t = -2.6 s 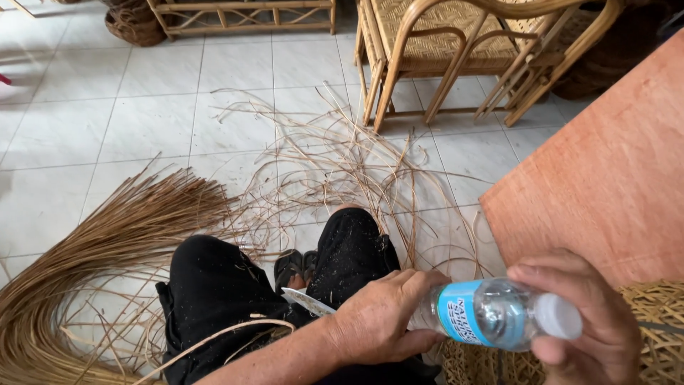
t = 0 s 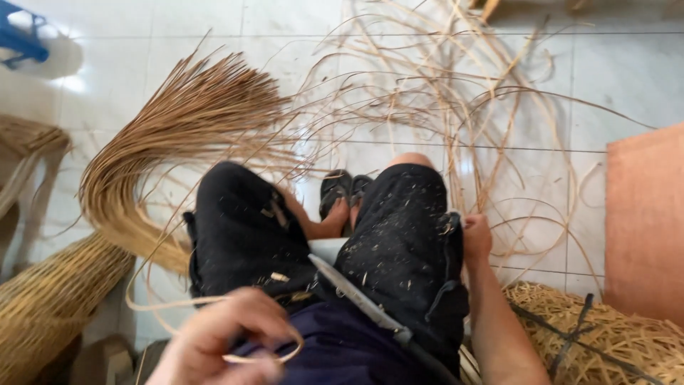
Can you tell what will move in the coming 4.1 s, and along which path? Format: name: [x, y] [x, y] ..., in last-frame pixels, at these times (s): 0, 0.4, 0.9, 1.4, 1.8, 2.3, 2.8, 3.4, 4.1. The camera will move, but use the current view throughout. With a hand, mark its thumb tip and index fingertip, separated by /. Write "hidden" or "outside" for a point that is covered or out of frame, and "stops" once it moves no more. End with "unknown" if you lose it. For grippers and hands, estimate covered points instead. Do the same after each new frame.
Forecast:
long thin rattan strip: [203, 302] [224, 289] [227, 289] [238, 290] [240, 290] [244, 232] outside outside outside
left hand: [266, 350]/[280, 337] [271, 315]/[267, 284] [273, 311]/[272, 283] [269, 311]/[269, 284] [267, 311]/[268, 287] [231, 229]/[233, 216] [207, 287]/[216, 265] outside/[132, 332] outside/[227, 345]
right hand: [453, 218]/[458, 226] [449, 218]/[458, 220] [446, 221]/[449, 219] [461, 214]/[472, 219] [453, 210]/[466, 212] [520, 211]/[522, 199] outside/[247, 350] [235, 373]/[232, 359] [224, 367]/[212, 361]

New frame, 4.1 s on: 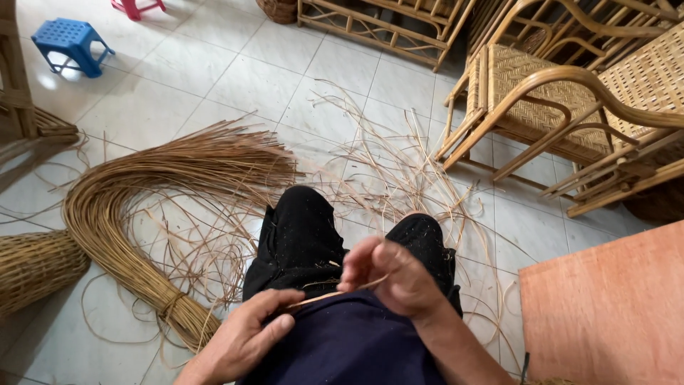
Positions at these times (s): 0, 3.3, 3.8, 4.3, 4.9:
long thin rattan strip: [326, 296] [336, 235] [315, 222] [299, 257] [239, 286]
left hand: [290, 319]/[303, 294] [284, 266]/[295, 243] [166, 254]/[181, 227] [188, 286]/[203, 262] [377, 300]/[377, 299]
right hand: [377, 251]/[350, 259] [365, 232]/[385, 228] [461, 226]/[466, 239] [426, 268]/[430, 276] [379, 302]/[386, 307]

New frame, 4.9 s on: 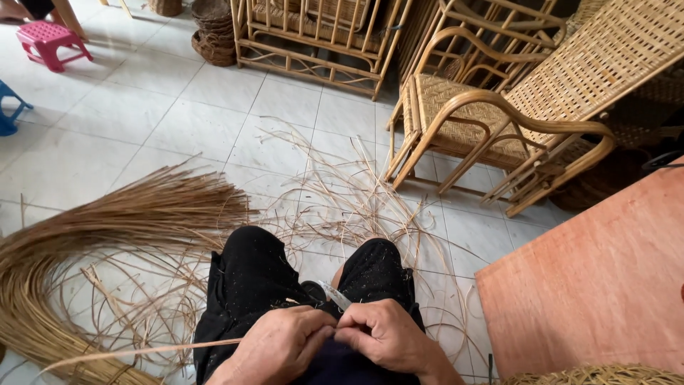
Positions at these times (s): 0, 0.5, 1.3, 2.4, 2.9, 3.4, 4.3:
knife with black handle: [339, 298] [339, 298] [423, 300] [375, 243] [363, 262] [369, 313] [387, 342]
long thin rattan strip: [182, 346] [193, 268] [197, 302] [206, 291] [206, 306] [173, 289] [174, 245]
left hand: [332, 333]/[333, 332] [346, 278]/[334, 279] [350, 241]/[346, 249] [368, 263]/[363, 269] [351, 261]/[345, 270] [308, 229]/[306, 232] [371, 282]/[362, 283]
right hand: [334, 334]/[342, 338] [383, 295]/[355, 303] [429, 318]/[405, 292] [385, 300]/[385, 253] [372, 307]/[367, 264] [381, 341]/[378, 303] [388, 283]/[375, 300]

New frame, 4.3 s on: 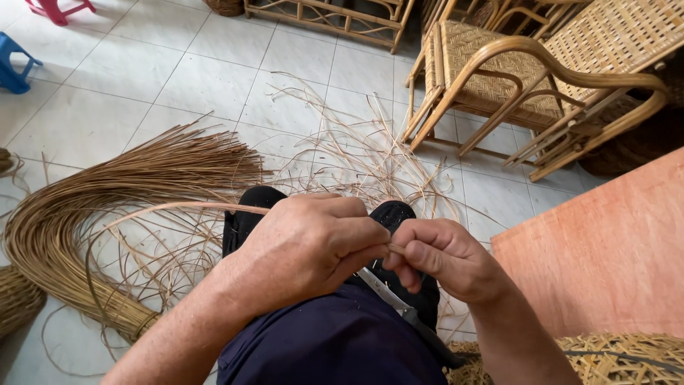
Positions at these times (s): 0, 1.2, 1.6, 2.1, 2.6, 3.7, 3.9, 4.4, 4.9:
long thin rattan strip: [176, 205] [206, 250] [184, 277] [170, 269] [179, 255] [186, 265] [186, 253] [229, 203] [239, 214]
left hand: [388, 249]/[378, 251] [387, 259]/[374, 255] [371, 263]/[373, 260] [367, 236]/[365, 234] [369, 250]/[358, 258] [355, 257]/[359, 251] [354, 246]/[358, 239] [373, 209]/[383, 207] [400, 249]/[381, 236]
right hand: [407, 250]/[391, 267] [396, 255]/[388, 267] [380, 254]/[389, 259] [376, 232]/[387, 238] [378, 249]/[386, 251] [377, 239]/[363, 226] [375, 240]/[352, 250] [409, 222]/[392, 230] [391, 251]/[381, 251]

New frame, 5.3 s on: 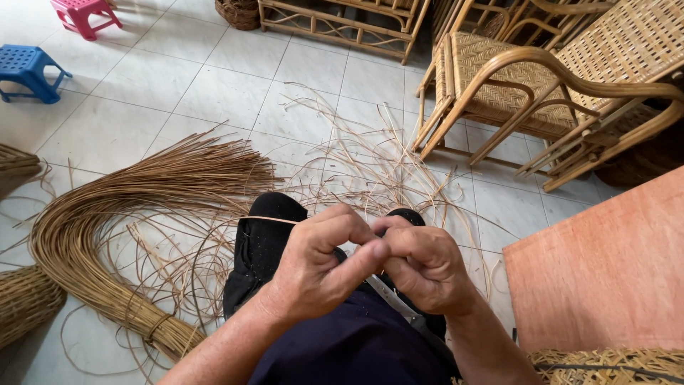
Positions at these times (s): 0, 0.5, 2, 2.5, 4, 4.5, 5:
knife with black handle: [406, 311] [406, 311] [436, 287] [372, 246] [363, 260] [396, 298] [410, 312]
long thin rattan strip: [237, 218] [215, 245] [184, 302] [190, 286] [200, 279] [180, 271] [192, 241]
left hand: [384, 246]/[374, 255] [375, 242]/[359, 247] [352, 227]/[354, 235] [362, 245]/[359, 247] [349, 244]/[348, 250] [327, 229]/[329, 228] [366, 257]/[347, 259]
right hand: [380, 259]/[380, 264] [377, 260]/[379, 271] [446, 312]/[432, 293] [388, 281]/[377, 257] [379, 290]/[378, 251] [413, 323]/[413, 297] [399, 256]/[381, 277]

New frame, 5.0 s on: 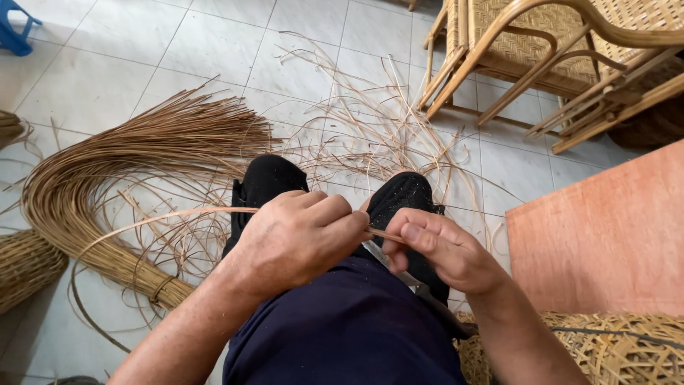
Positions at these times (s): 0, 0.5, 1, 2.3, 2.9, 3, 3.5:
long thin rattan strip: [176, 214] [174, 247] [182, 261] [184, 265] [202, 203] [201, 201] [210, 228]
left hand: [371, 229]/[350, 231] [374, 241]/[375, 232] [375, 247]/[372, 244] [335, 256]/[337, 263] [396, 248]/[385, 240] [398, 241]/[393, 234] [363, 226]/[371, 221]
right hand: [408, 228]/[387, 250] [393, 240]/[388, 253] [373, 240]/[395, 248] [455, 241]/[462, 257] [408, 237]/[394, 257] [405, 244]/[399, 266] [408, 237]/[388, 246]

